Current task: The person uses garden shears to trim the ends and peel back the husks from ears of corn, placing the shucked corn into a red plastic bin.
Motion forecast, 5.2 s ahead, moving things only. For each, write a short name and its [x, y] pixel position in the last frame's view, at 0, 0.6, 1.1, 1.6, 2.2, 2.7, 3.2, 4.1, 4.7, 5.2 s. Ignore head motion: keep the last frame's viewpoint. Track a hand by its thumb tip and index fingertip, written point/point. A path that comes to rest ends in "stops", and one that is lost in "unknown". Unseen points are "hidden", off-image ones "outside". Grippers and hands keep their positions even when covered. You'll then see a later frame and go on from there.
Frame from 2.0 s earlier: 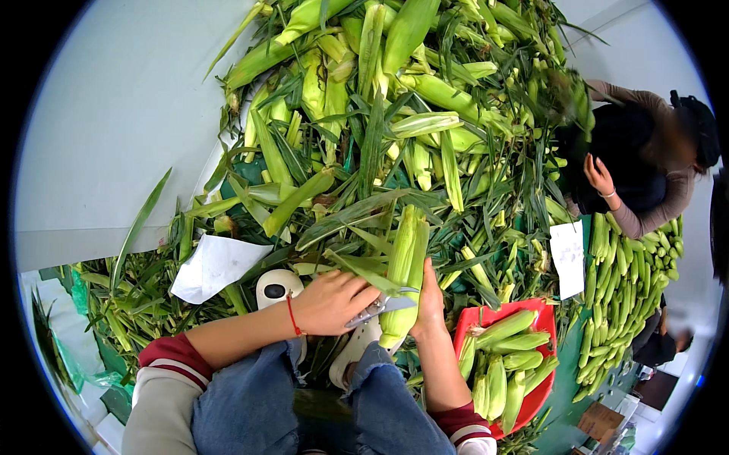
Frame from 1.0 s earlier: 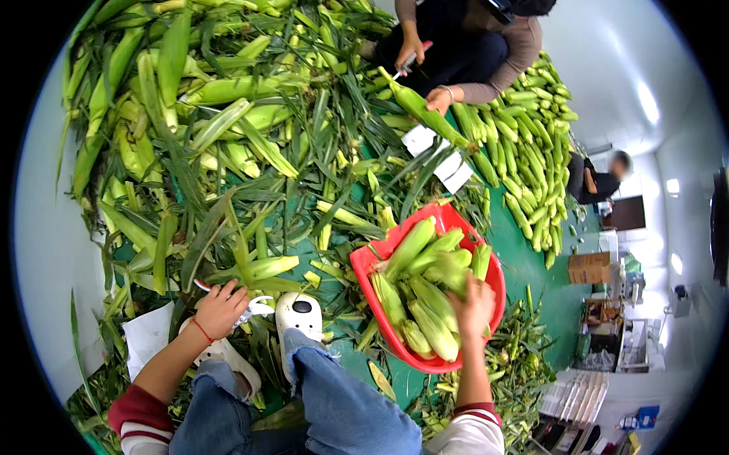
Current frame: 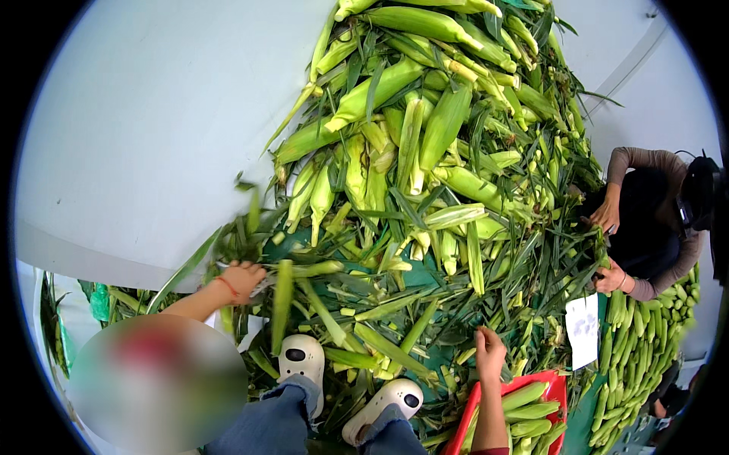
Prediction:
red-handled garden shears: [260, 281] [291, 260] [285, 284] [357, 311] [385, 382] [384, 382] [383, 368] [373, 344] [410, 310] [372, 360]
green ear of corn: [376, 91] [372, 87] [428, 241] [527, 314] [479, 349] [460, 364] [458, 343] [426, 355] [431, 335] [460, 340]
bunch of loose corn husks: [241, 233] [246, 266] stops
left hand: [256, 298]/[266, 279] [307, 277]/[304, 246] [298, 292]/[294, 268] [373, 318]/[364, 299] [400, 386]/[404, 373] [393, 389]/[398, 368] [377, 389]/[389, 345] [368, 362]/[378, 336] [407, 329]/[413, 281] [368, 384]/[400, 344]
right hand: [475, 332]/[478, 326] [344, 103]/[374, 113] [393, 298]/[397, 279] [491, 330]/[484, 322] [485, 340]/[486, 329] [454, 357]/[469, 350] [437, 366]/[464, 346] [438, 380]/[449, 348] [410, 367]/[432, 335] [454, 344]/[439, 329]

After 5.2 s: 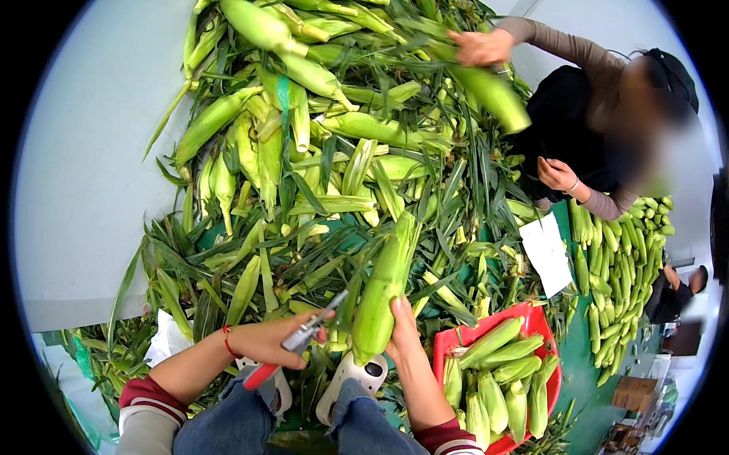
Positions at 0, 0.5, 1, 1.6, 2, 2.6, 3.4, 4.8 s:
red-handled garden shears: [301, 336] [315, 343] [260, 270] [274, 284] [266, 277] [256, 259] [249, 248] [318, 319]
green ear of corn: [382, 293] [367, 301] [337, 311] [321, 300] [319, 294] [493, 397] hidden hidden
green ear of corn: [257, 25] [257, 25] [257, 25] [257, 25] [257, 25] [257, 25] [238, 189] [328, 306]
left hand: [303, 362]/[328, 312] [321, 369]/[332, 317] [284, 288]/[274, 249] [294, 295]/[292, 264] [271, 294]/[283, 260] [276, 263]/[267, 249] [267, 255]/[261, 239] [326, 334]/[328, 286]
right hand: [392, 299]/[375, 285] [374, 314]/[373, 293] [331, 343]/[353, 306] [321, 298]/[325, 284] [368, 276]/[347, 267] [465, 377]/[477, 368] [338, 254]/[333, 241] [380, 336]/[387, 293]

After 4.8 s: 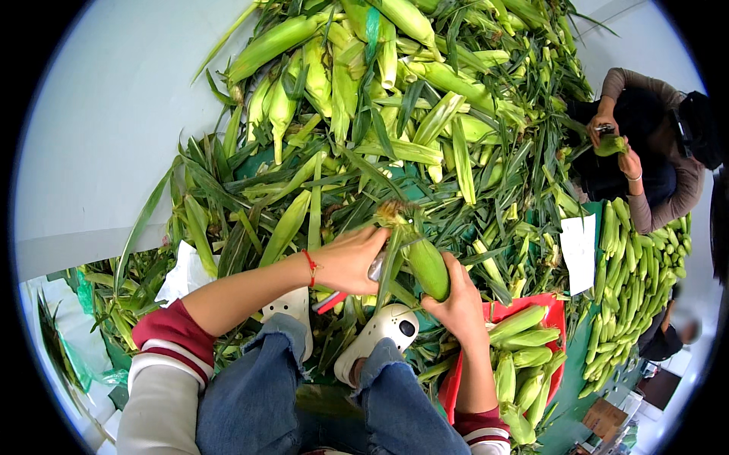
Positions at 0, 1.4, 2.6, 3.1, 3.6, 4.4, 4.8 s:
red-handled garden shears: [371, 271] [365, 219] [360, 224] [366, 286] [364, 292] [325, 237] [370, 250]
green ear of corn: [423, 262] [401, 255] [397, 286] [430, 275] [424, 273] [413, 283] [381, 293]
left hand: [378, 288]/[387, 236] [388, 243]/[387, 203] [382, 255]/[390, 221] [353, 301]/[367, 263] [348, 316]/[359, 277] [339, 259]/[333, 223] [386, 282]/[394, 247]
right hand: [430, 297]/[447, 255] [402, 279]/[424, 233] [428, 261]/[399, 256] [394, 286]/[426, 255] [401, 278]/[434, 254] [394, 292]/[424, 261] [381, 310]/[397, 269]

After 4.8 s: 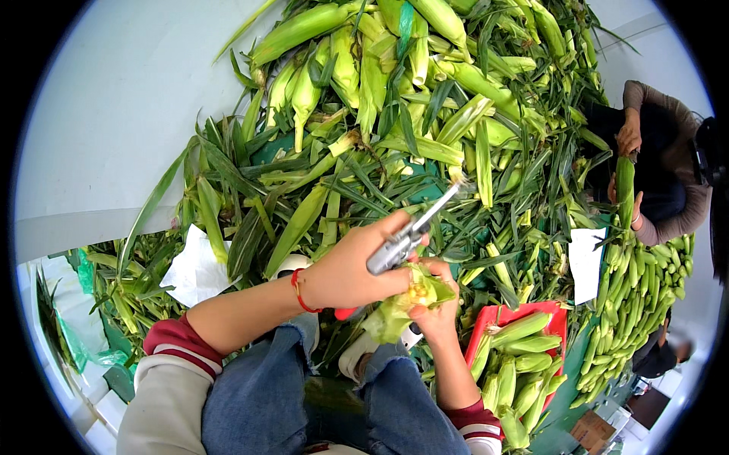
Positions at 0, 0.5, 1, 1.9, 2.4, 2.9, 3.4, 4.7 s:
red-handled garden shears: [396, 247] [396, 245] [391, 243] [341, 223] [340, 263] [373, 110] [375, 294] [344, 223]
green ear of corn: [417, 293] [428, 301] [421, 297] [371, 284] [522, 417] hidden hidden hidden
green ear of corn: [372, 85] [372, 85] [372, 85] [372, 85] [372, 85] [372, 85] [412, 220] [498, 270]
left hand: [410, 281]/[420, 246] [419, 280]/[426, 249] [414, 271]/[419, 244] [344, 228]/[358, 218] [332, 273]/[342, 244] [378, 127]/[365, 114] [379, 306]/[382, 278] [355, 241]/[343, 205]
right hand: [400, 308]/[416, 267] [437, 296]/[418, 264] [442, 270]/[420, 268] [369, 314]/[405, 252] [502, 401]/[525, 385] [468, 297]/[475, 283] [411, 238]/[406, 224] [514, 287]/[495, 240]

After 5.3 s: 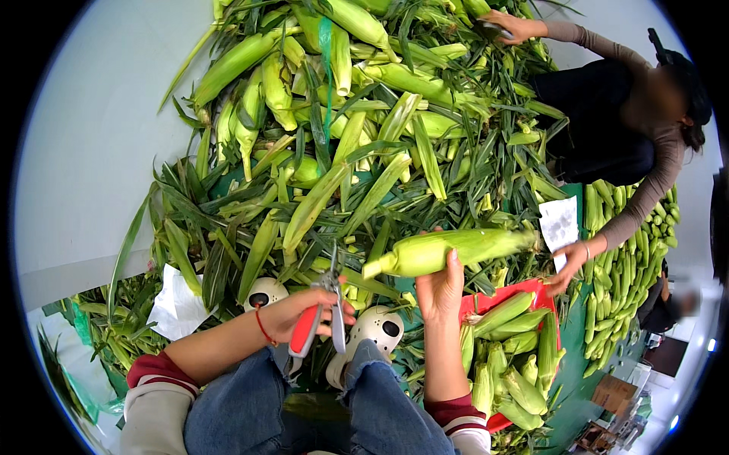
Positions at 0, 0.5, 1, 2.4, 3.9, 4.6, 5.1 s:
red-handled garden shears: [327, 298] [356, 305] [374, 260] [338, 255] [310, 219] [333, 248] [328, 235]
green ear of corn: [450, 250] [454, 256] [394, 265] [373, 280] [376, 244] [368, 271] [379, 270]
left hand: [334, 297]/[346, 283] [371, 308]/[378, 286] [377, 283]/[375, 233] [361, 275]/[357, 237] [332, 247]/[333, 204] [349, 266]/[344, 225] [354, 254]/[354, 228]
right hand: [453, 251]/[445, 231] [435, 255]/[456, 239] [396, 268]/[401, 253] [372, 300]/[388, 261] [374, 256]/[384, 232] [389, 256]/[383, 248] [397, 252]/[379, 247]

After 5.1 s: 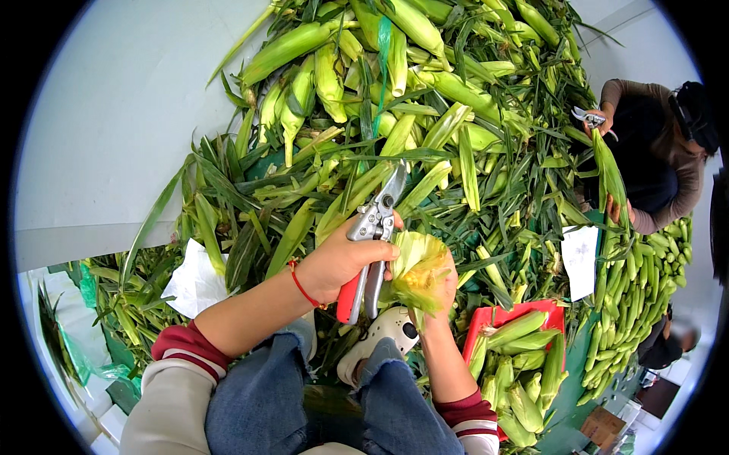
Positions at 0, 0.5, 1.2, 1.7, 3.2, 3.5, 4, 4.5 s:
red-handled garden shears: [374, 231] [373, 279] [380, 279] [353, 260] [363, 280] [374, 279] [360, 275] [369, 287]
green ear of corn: [419, 271] [432, 263] [424, 264] [444, 280] [414, 274] [404, 275] [415, 285] [424, 285]
left hand: [398, 253]/[399, 227] [355, 294]/[372, 260] [359, 280]/[374, 264] [365, 285]/[366, 257] [347, 288]/[368, 262] [356, 285]/[374, 262] [385, 306]/[384, 274] [387, 324]/[397, 287]
right hand: [435, 256]/[417, 249] [455, 254]/[443, 256] [447, 257]/[436, 255] [468, 275]/[449, 266] [436, 271]/[415, 259] [425, 272]/[411, 259] [443, 293]/[433, 264] [439, 277]/[419, 260]

